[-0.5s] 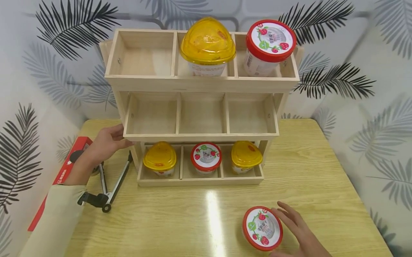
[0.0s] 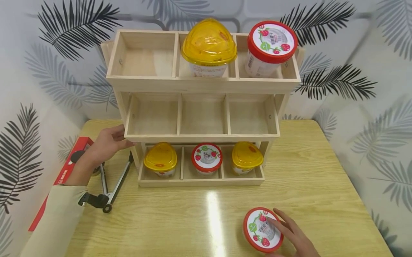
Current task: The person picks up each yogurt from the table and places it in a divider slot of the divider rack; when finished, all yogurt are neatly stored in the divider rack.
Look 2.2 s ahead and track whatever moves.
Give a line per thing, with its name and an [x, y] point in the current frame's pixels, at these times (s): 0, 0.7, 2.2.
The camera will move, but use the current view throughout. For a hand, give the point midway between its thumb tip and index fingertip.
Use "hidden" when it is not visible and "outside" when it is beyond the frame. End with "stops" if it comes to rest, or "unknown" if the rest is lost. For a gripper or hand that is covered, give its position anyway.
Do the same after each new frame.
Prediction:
red-lidded strawberry yogurt cup: [263, 230] [263, 220] [185, 59]
right hand: [261, 225] [261, 218] [199, 67]

